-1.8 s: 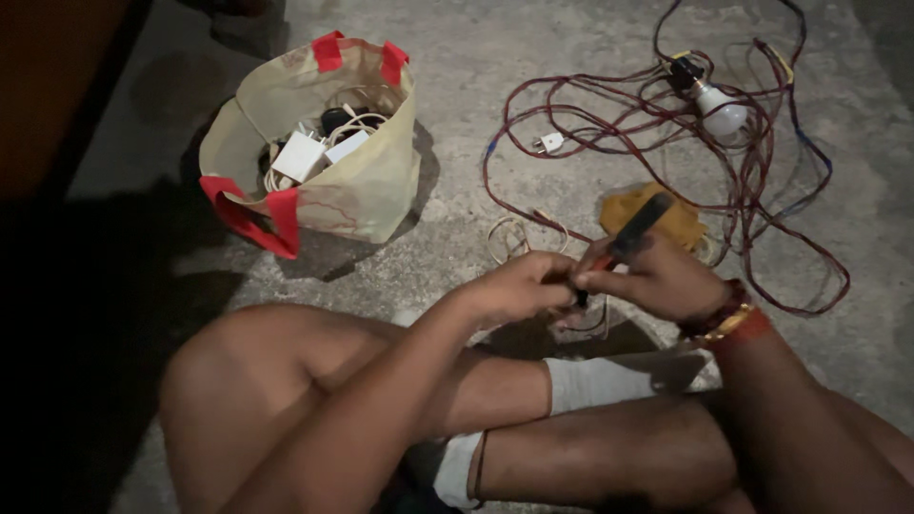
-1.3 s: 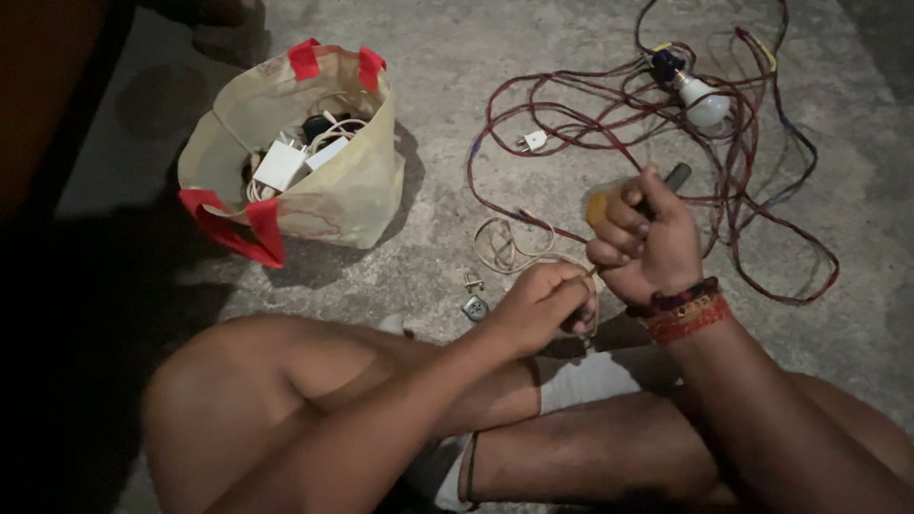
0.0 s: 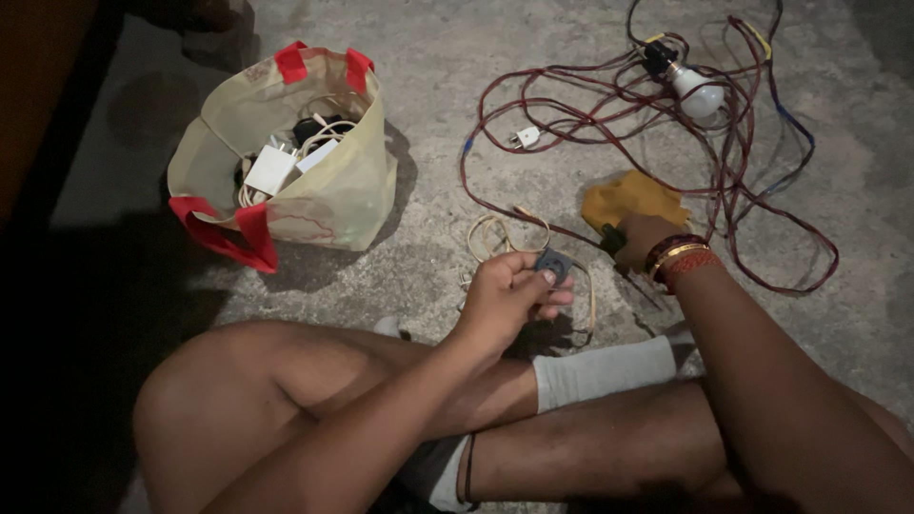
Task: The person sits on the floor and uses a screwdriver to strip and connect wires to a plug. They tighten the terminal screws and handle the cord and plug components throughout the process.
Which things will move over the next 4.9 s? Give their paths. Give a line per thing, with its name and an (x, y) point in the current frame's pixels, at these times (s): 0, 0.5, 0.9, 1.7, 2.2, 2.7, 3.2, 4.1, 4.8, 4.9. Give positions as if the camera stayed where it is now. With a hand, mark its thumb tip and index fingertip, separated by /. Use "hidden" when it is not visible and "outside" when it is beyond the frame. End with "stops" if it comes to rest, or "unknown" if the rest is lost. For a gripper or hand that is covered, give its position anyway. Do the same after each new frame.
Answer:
dark round plug cover: (551, 267) (518, 270) (434, 271) (422, 297) hidden hidden hidden (404, 290) stops
round grey plug base: (466, 309) (466, 309) (466, 309) (466, 309) (461, 297) (458, 287) (450, 276) stops
small yellow ring: hidden (532, 316) (532, 316) (532, 316) (532, 316) (532, 316) (532, 316) (518, 312) (530, 285) (526, 285)
left hand: (549, 273)/(560, 271) (512, 271)/(510, 260) (435, 273)/(434, 260) (422, 290)/(417, 286) (399, 257)/(396, 245) (410, 260)/(407, 247) (416, 262)/(410, 253) (415, 246)/(414, 238) (466, 275)/(465, 252) (453, 264)/(459, 255)
right hand: (620, 258)/(626, 245) (610, 259)/(622, 245) (600, 256)/(617, 249) (514, 306)/(518, 297) (480, 315)/(468, 297) (461, 293)/(455, 280) (537, 272)/(540, 269) (525, 318)/(526, 306) (531, 296)/(538, 276) (530, 298)/(535, 279)

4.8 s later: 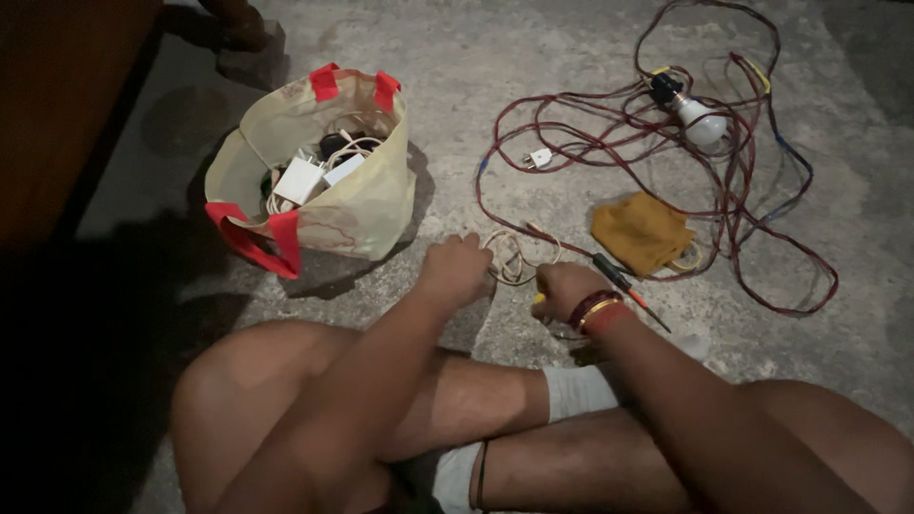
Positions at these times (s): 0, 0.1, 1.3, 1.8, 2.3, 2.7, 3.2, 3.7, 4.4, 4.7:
small yellow ring: (540, 298) (536, 299) (452, 298) stops
white plug on red cord: (540, 157) (540, 157) (540, 157) (540, 157) (540, 157) (540, 157) (544, 142) (548, 157) (570, 233) (566, 240)
left hand: (479, 286)/(479, 265) (466, 276)/(472, 267) (423, 260)/(423, 252) (424, 250)/(426, 249) (421, 247)/(422, 248) (422, 253)/(425, 249) (445, 263)/(447, 253) (430, 256)/(433, 254) (428, 260)/(433, 260) (435, 261)/(439, 261)
right hand: (541, 309)/(547, 290) (539, 311)/(545, 292) (556, 333)/(556, 323) (510, 318)/(516, 315) (524, 320)/(530, 315) (535, 283)/(541, 282) (546, 170)/(544, 144) (544, 177)/(545, 154) (567, 254)/(563, 226) (563, 260)/(560, 233)

